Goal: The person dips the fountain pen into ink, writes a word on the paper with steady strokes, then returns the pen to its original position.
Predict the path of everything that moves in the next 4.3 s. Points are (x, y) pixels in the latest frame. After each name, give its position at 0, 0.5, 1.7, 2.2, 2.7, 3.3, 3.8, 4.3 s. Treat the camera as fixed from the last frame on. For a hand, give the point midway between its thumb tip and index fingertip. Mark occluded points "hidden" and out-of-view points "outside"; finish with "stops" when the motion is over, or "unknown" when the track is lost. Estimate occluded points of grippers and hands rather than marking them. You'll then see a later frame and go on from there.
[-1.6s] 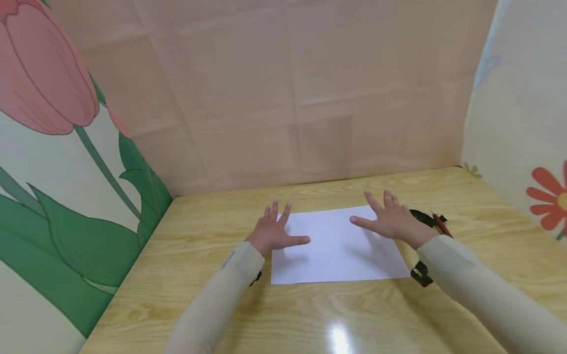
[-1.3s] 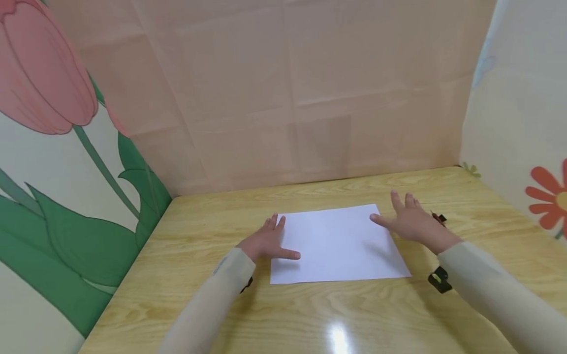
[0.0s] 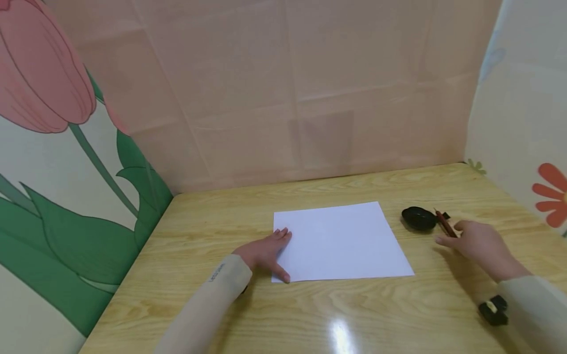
dark red fountain pen: (448, 229) (452, 234) (455, 232) (460, 227) (462, 217) (468, 211) (447, 203) (433, 204)
right hand: (456, 241) (463, 244) (478, 252) (483, 238) (480, 220) (479, 199) (463, 186) (446, 191)

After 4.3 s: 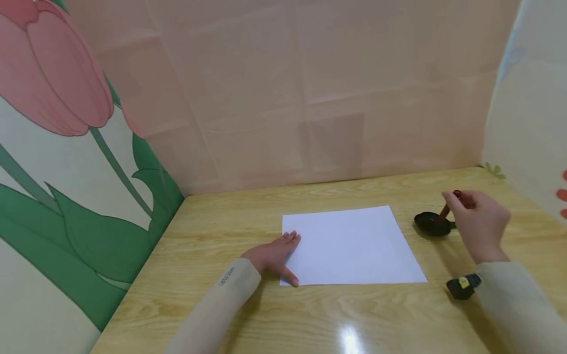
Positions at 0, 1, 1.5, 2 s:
right hand: (461, 195) (451, 215) (447, 225) (443, 219)

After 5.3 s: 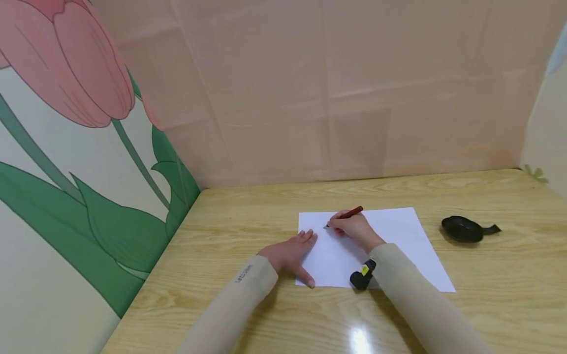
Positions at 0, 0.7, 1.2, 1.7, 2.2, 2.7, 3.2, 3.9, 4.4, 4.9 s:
dark red fountain pen: (345, 217) (349, 217) (355, 216) (359, 216) (362, 215) (367, 215) (372, 215) (376, 215) (379, 215) (383, 215)
right hand: (341, 222) (345, 221) (350, 221) (354, 221) (358, 221) (363, 221) (366, 221) (370, 221) (373, 221) (377, 222)

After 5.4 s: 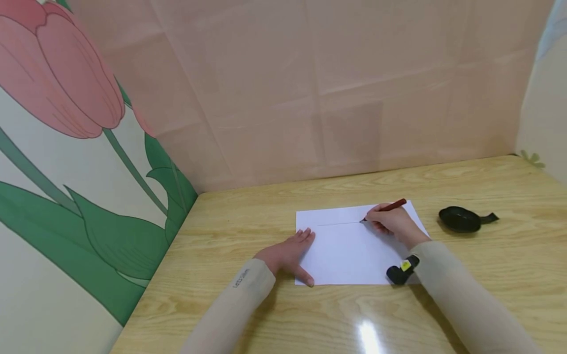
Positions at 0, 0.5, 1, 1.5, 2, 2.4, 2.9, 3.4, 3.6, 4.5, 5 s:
dark red fountain pen: (384, 209) (388, 210) (393, 209) (399, 209) (405, 209) (412, 210) (416, 209) (418, 210) (419, 210) (421, 203) (396, 200)
right hand: (378, 217) (381, 217) (386, 217) (391, 216) (398, 216) (405, 217) (407, 216) (408, 215) (409, 215) (408, 201) (388, 201)

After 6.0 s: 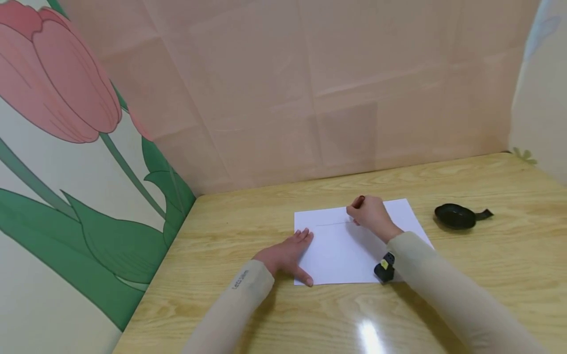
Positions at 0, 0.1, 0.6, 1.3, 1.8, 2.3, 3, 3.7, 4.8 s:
dark red fountain pen: (359, 204) (358, 204) (355, 209) (353, 211) (353, 212) (352, 213) (353, 216) (353, 220) (351, 227)
right hand: (362, 212) (361, 213) (359, 216) (358, 216) (358, 216) (357, 219) (357, 221) (358, 225) (356, 232)

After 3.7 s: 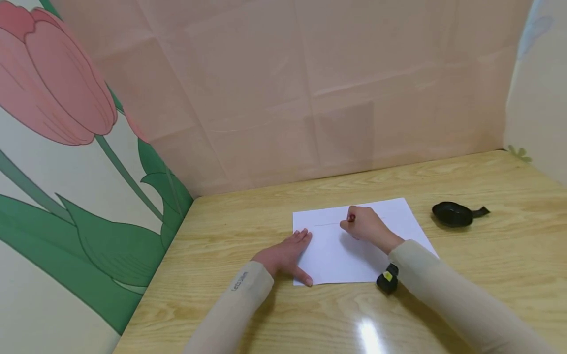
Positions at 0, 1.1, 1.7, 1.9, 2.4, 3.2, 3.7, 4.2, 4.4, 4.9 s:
dark red fountain pen: (351, 219) (349, 226) (348, 232) (347, 233) (343, 239) (339, 246) (338, 251) (336, 255) (334, 256) (328, 261)
right hand: (356, 225) (354, 231) (353, 235) (352, 237) (350, 241) (347, 248) (345, 252) (342, 256) (340, 258) (334, 263)

